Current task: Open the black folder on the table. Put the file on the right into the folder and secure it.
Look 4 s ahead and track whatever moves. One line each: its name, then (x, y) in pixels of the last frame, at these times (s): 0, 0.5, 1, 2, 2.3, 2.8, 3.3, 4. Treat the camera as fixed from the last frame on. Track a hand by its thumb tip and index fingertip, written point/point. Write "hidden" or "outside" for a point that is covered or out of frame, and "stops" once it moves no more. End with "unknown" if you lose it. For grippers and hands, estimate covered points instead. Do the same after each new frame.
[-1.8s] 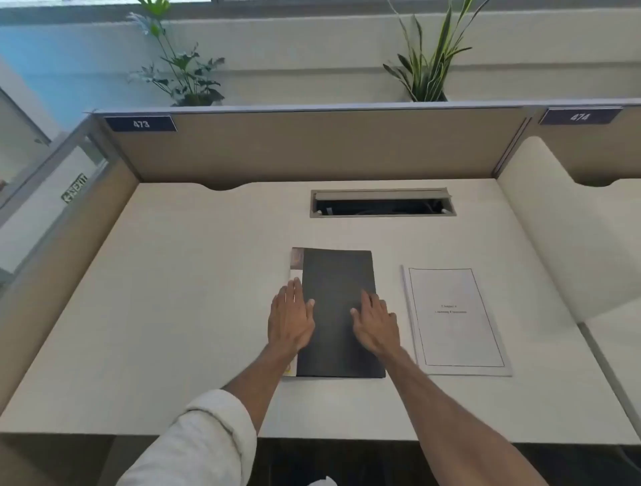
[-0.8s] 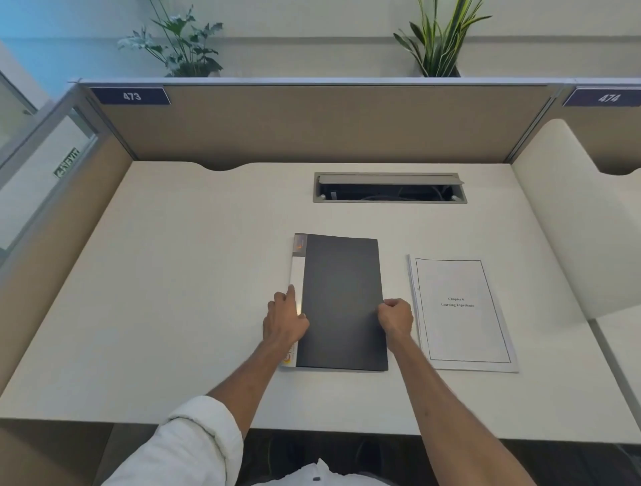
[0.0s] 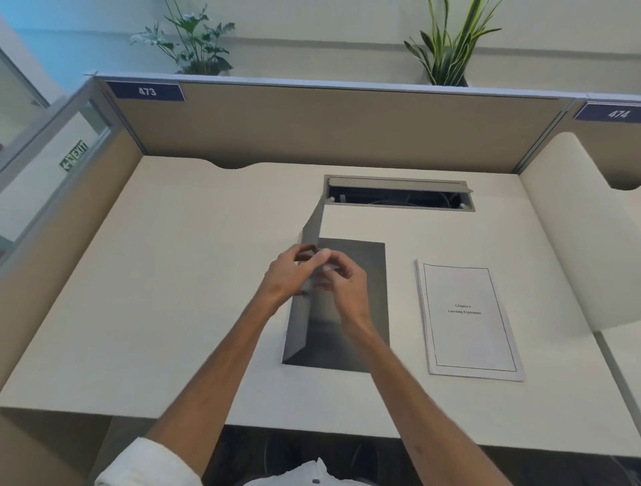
black folder: (335, 301) (289, 296) stops
left hand: (325, 247)/(315, 243) (220, 259)/(221, 232) (215, 293)/(197, 267) (299, 297)/(292, 268) (299, 302)/(292, 272) (303, 302)/(294, 270) (301, 292)/(305, 287) (300, 261)/(305, 259)
right hand: (327, 268)/(316, 255) (273, 318)/(276, 286) (271, 321)/(275, 293) (336, 314)/(344, 286) stops

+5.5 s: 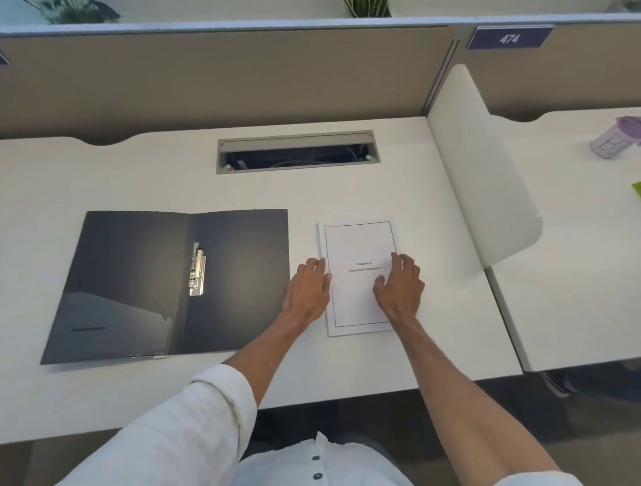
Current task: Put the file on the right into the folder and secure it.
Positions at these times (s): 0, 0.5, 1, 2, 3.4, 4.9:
white printed paper document: (361, 276) (365, 275) (366, 272) (274, 269) (234, 277) (233, 274)
left hand: (326, 274)/(322, 262) (330, 285)/(320, 267) (329, 283)/(320, 268) (225, 287)/(225, 279) (183, 303)/(190, 296) (210, 338)/(194, 287)
right hand: (383, 278)/(395, 257) (391, 272)/(409, 266) (394, 270)/(400, 265) (304, 272)/(300, 262) (273, 270)/(284, 267) (257, 239)/(251, 222)

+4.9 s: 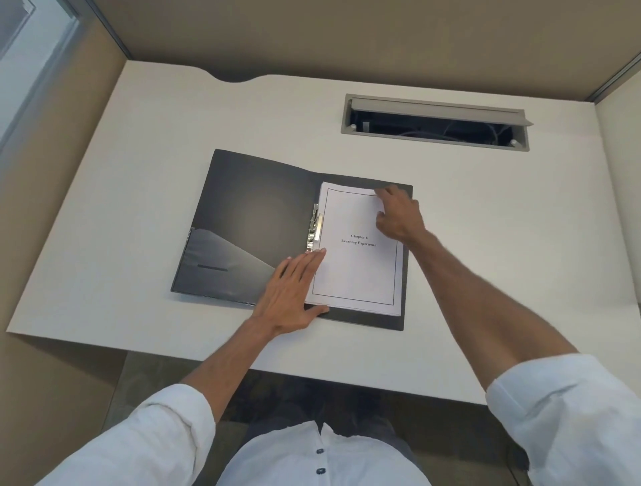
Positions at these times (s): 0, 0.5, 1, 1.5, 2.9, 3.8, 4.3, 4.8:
left hand: (328, 306)/(319, 252) (328, 303)/(323, 255) (328, 303)/(323, 258) (302, 264)/(301, 261) (310, 269)/(311, 268) (311, 269)/(314, 261) (297, 236)/(295, 222) (303, 212)/(310, 196)
right hand: (386, 214)/(380, 194) (375, 204)/(365, 189) (373, 206)/(364, 189) (409, 249)/(404, 242) (404, 241)/(404, 239) (410, 249)/(402, 240) (374, 241)/(374, 221) (356, 253)/(356, 228)

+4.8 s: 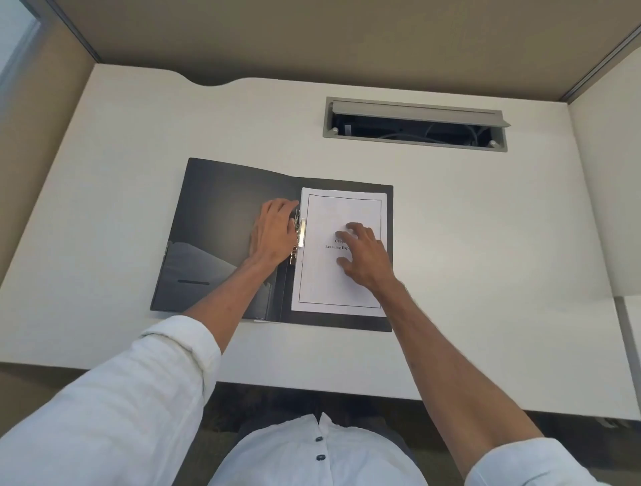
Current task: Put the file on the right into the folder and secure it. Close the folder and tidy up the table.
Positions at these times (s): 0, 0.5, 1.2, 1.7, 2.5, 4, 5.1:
black folder: (283, 246) (283, 246) (283, 246) (283, 246) (283, 246) (273, 252) (355, 257)
left hand: (287, 220)/(293, 203) (289, 221)/(299, 207) (290, 227)/(298, 223) (288, 243)/(293, 242) (295, 259)/(279, 227) (159, 241)/(165, 223) (325, 276)/(319, 245)
right hand: (342, 260)/(342, 234) (342, 260)/(341, 234) (341, 260)/(341, 234) (342, 260)/(341, 235) (344, 261)/(340, 235) (256, 276)/(247, 243) (408, 262)/(407, 244)

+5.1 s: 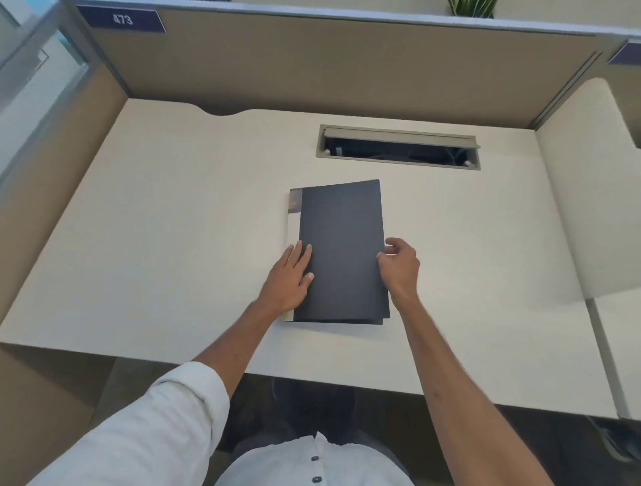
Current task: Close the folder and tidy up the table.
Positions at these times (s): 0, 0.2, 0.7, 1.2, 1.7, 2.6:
black folder: (338, 253) (338, 255) (338, 256) (304, 232) (259, 194) (262, 150)
left hand: (310, 270)/(306, 244) (314, 275)/(309, 246) (310, 293)/(299, 258) (279, 268)/(268, 235) (234, 229)/(226, 199) (238, 178)/(232, 151)
right hand: (384, 257)/(385, 243) (375, 274)/(382, 249) (339, 293)/(349, 257) (306, 268)/(316, 232) (262, 230)/(273, 198) (262, 182)/(276, 155)

